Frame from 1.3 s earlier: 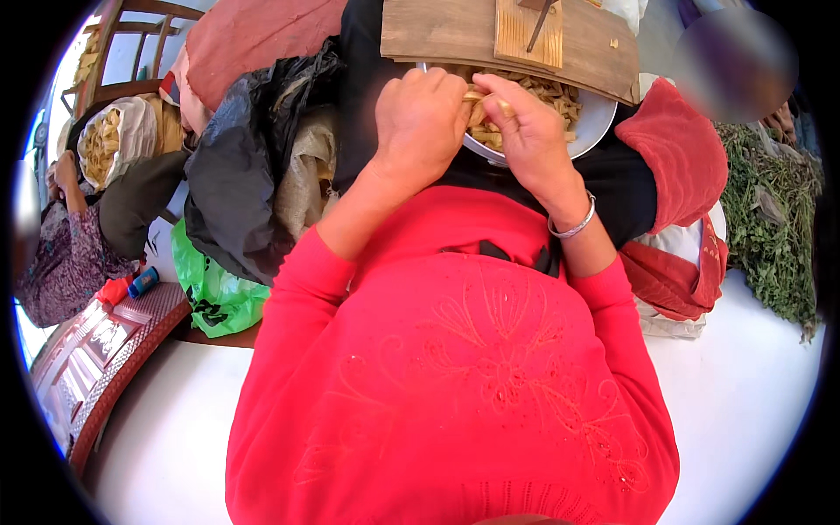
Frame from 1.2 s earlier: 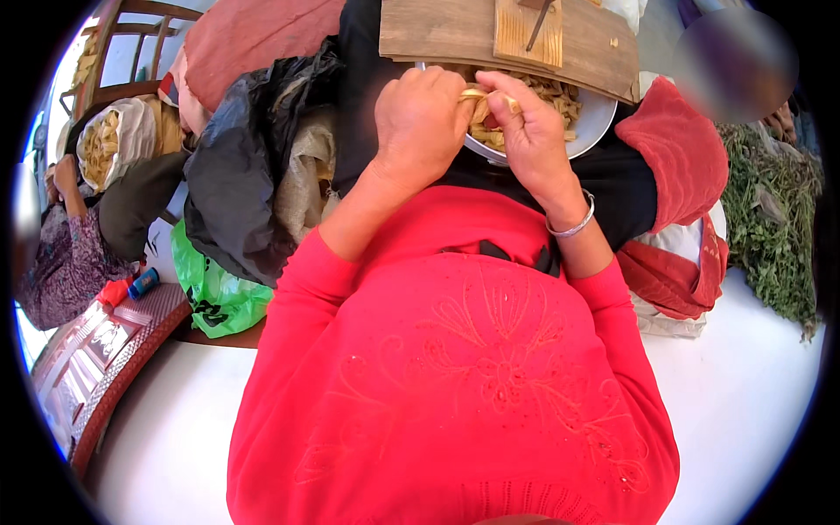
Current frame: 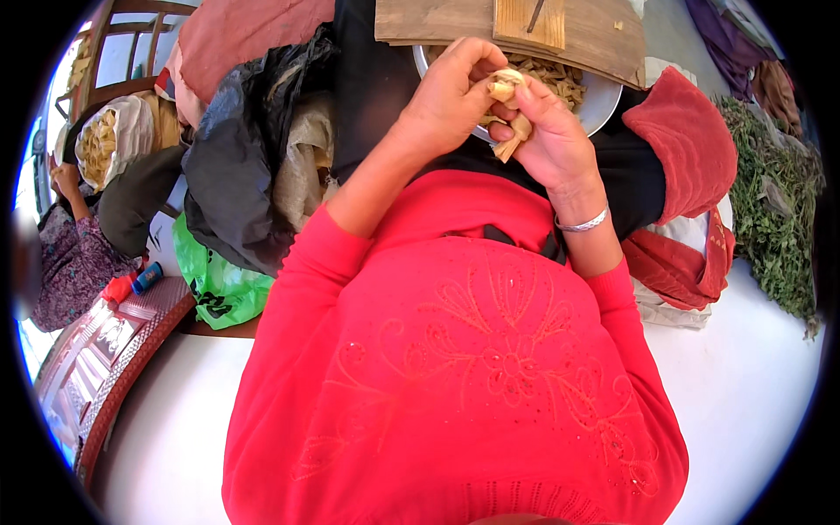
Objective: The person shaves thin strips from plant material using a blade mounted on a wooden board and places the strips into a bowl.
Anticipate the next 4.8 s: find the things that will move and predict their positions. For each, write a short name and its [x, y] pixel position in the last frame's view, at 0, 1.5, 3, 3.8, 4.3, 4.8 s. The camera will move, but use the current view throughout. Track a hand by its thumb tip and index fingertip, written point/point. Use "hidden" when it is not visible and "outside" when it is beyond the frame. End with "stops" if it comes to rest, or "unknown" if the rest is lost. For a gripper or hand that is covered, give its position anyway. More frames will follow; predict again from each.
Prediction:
short pale yellow strip: [508, 97] [548, 60] [538, 72] [547, 78] [542, 16] [534, 24]
left hand: [501, 82]/[498, 70] [528, 50]/[523, 51] [525, 81]/[525, 66] [540, 74]/[546, 72] [532, 11]/[533, 13] [518, 15]/[519, 12]
right hand: [525, 87]/[503, 80] [570, 77]/[566, 76] [559, 95]/[556, 92] [560, 74]/[551, 65] [559, 22]/[556, 23] [553, 25]/[553, 24]

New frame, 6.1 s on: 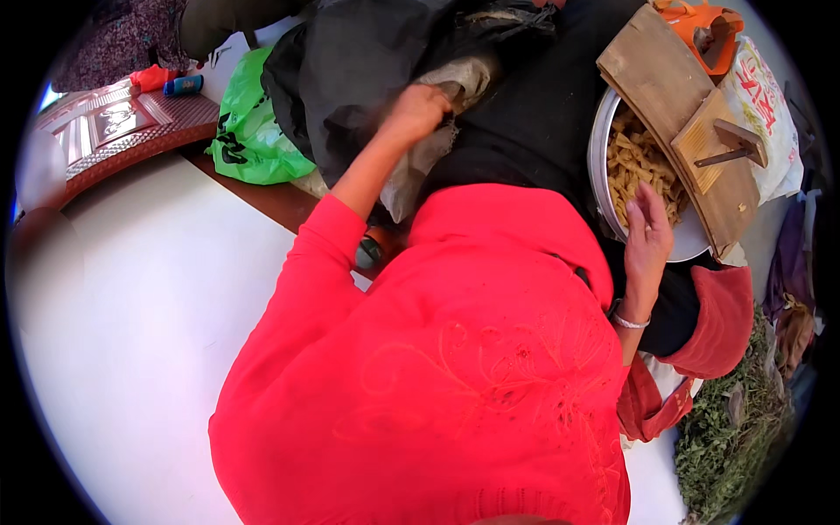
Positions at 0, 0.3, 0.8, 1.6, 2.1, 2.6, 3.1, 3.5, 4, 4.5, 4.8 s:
long pale yellow strip: hidden hidden [419, 98] [425, 106] [514, 115] [613, 227] [573, 225] [562, 205] [629, 226] [648, 229] [654, 220]
translucent whitish plastic bag: [440, 112] [433, 108] [423, 111] [550, 100] stops
left hand: [460, 98]/[459, 109] [449, 114]/[440, 115] [418, 18]/[405, 7] [419, 115]/[405, 111] [554, 165]/[550, 171] [634, 396]/[646, 372] [495, 92]/[462, 98] [565, 171]/[560, 169] [622, 179]/[609, 175] [644, 252]/[658, 232] [693, 218]/[677, 203]
right hand: [634, 206]/[644, 186] [627, 198]/[630, 183] [637, 201]/[640, 188] [630, 200]/[631, 190] [621, 223]/[632, 192] [645, 288]/[666, 261] [637, 229]/[644, 209] [701, 242]/[720, 217] [634, 281]/[650, 279] [669, 256]/[680, 240] [659, 225]/[646, 231]

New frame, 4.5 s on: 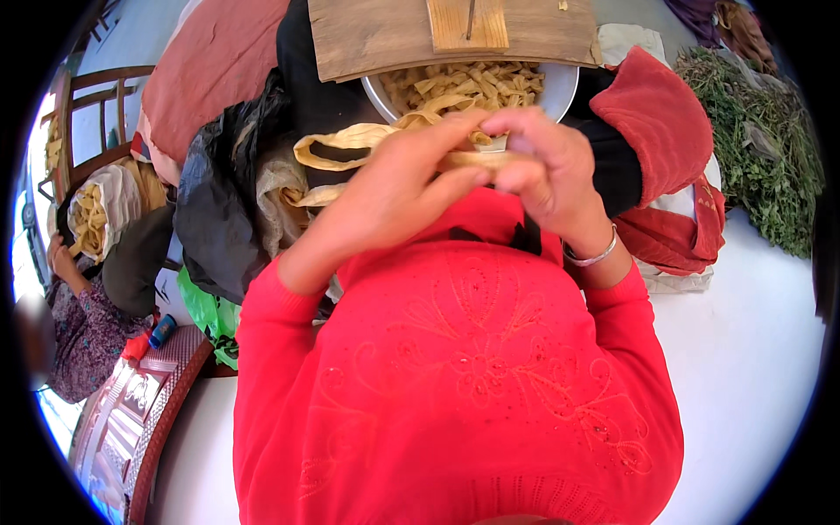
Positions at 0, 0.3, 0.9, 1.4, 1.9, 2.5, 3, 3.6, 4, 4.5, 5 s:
long pale yellow strip: [459, 157] [478, 131] [523, 60] [500, 93] [495, 95] [489, 78] [481, 80] [453, 34] [465, 21] [457, 75] [478, 73]
left hand: [474, 179]/[479, 143] [499, 90]/[478, 95] [522, 85]/[531, 54] [482, 110]/[482, 105] [472, 98]/[491, 82] [478, 64]/[492, 87] [460, 93]/[460, 83] [448, 34]/[450, 30] [450, 19]/[449, 16] [478, 49]/[483, 44] [492, 88]/[488, 93]
right hand: [491, 160]/[500, 126] [488, 128]/[488, 143] [512, 43]/[507, 30] [494, 81]/[482, 87] [492, 88]/[468, 96] [502, 70]/[500, 69] [509, 58]/[494, 45] [506, 29]/[497, 23] [508, 20]/[503, 19] [499, 80]/[491, 70] [501, 84]/[507, 81]

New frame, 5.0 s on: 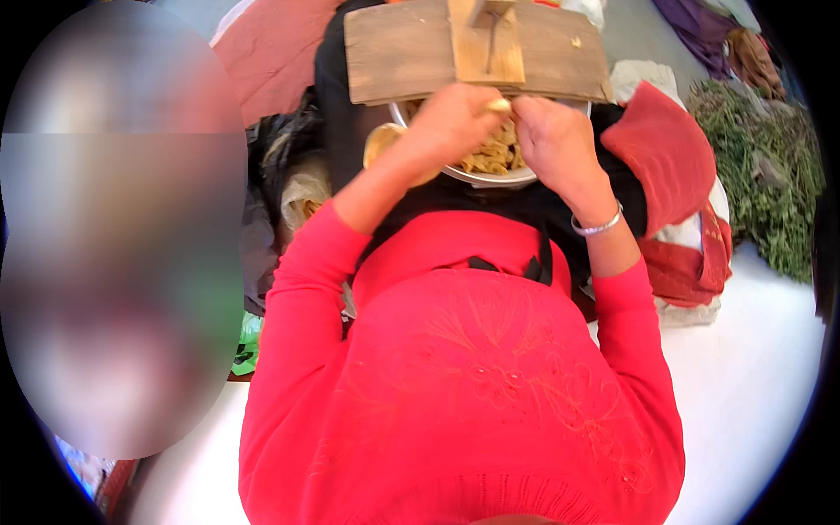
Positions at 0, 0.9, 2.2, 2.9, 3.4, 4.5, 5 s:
long pale yellow strip: [496, 106] [534, 150] [504, 136] [494, 133] [492, 137] [495, 122] [495, 122]
left hand: [508, 121]/[504, 125] [524, 173]/[518, 177] [491, 150]/[484, 145] [481, 145]/[483, 145] [477, 146]/[490, 124] [470, 129]/[478, 118] [481, 137]/[474, 134]
right hand: [516, 118]/[522, 115] [546, 99]/[556, 108] [501, 129]/[500, 141] [497, 125]/[503, 127] [492, 135]/[472, 143] [519, 112]/[523, 96] [509, 129]/[509, 112]

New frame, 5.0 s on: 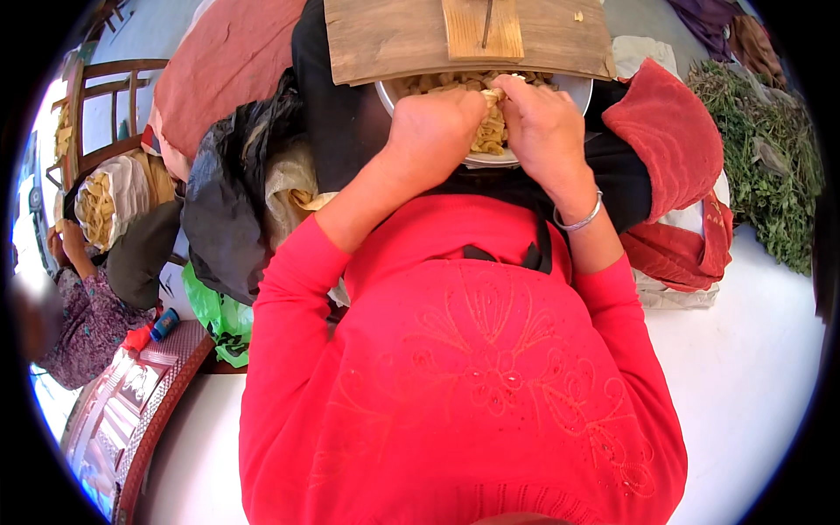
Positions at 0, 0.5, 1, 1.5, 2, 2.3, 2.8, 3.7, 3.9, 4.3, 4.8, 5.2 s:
long pale yellow strip: [490, 98] [499, 101] [493, 71] [473, 31] [484, 68] [487, 90] [525, 126] [499, 98] [508, 108] [497, 109] [481, 111] [485, 112]
left hand: [475, 114]/[467, 112] [487, 94]/[485, 109] [479, 63]/[486, 74] [457, 21]/[456, 22] [485, 58]/[492, 52] [495, 104]/[498, 95] [533, 157]/[523, 165] [497, 117]/[493, 112] [481, 114]/[489, 101] [510, 124]/[496, 101] [471, 128]/[470, 121] [453, 115]/[456, 103]
right hand: [506, 105]/[505, 87] [526, 96]/[520, 90] [526, 60]/[514, 57] [516, 32]/[510, 27] [518, 98]/[518, 87] [528, 109]/[529, 104] [523, 87]/[542, 97] [511, 86]/[520, 91] [499, 104]/[492, 118] [494, 113]/[482, 103] [528, 83]/[520, 71] [514, 130]/[511, 108]

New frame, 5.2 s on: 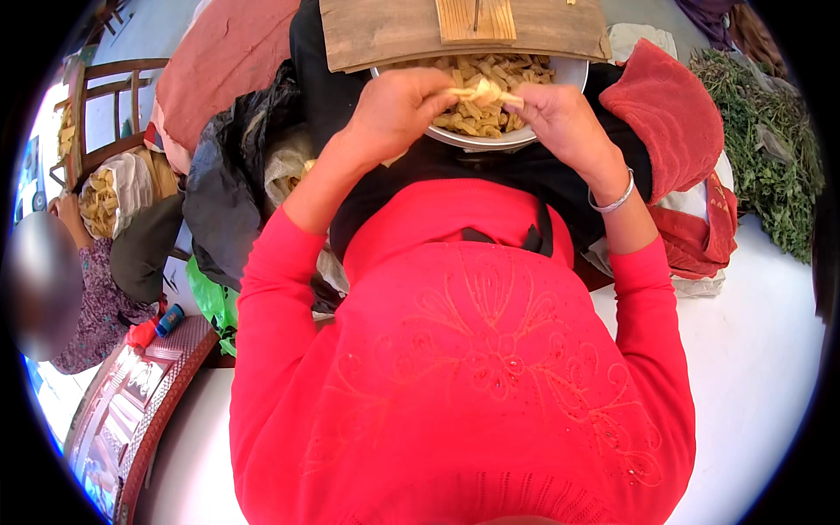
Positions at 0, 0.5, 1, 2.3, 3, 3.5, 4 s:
long pale yellow strip: [480, 94] [489, 90] [488, 96] [507, 84] [492, 56] [472, 10] [344, 118]
left hand: [448, 98]/[451, 86] [468, 96]/[464, 99] [463, 98]/[449, 97] [483, 81]/[480, 107] [477, 51]/[484, 67] [453, 3]/[452, 7] [497, 65]/[501, 67]
right hand: [510, 112]/[507, 91] [507, 94]/[505, 97] [526, 112]/[530, 101] [532, 97]/[525, 81] [525, 55]/[511, 54] [518, 14]/[511, 10] [479, 50]/[493, 49]

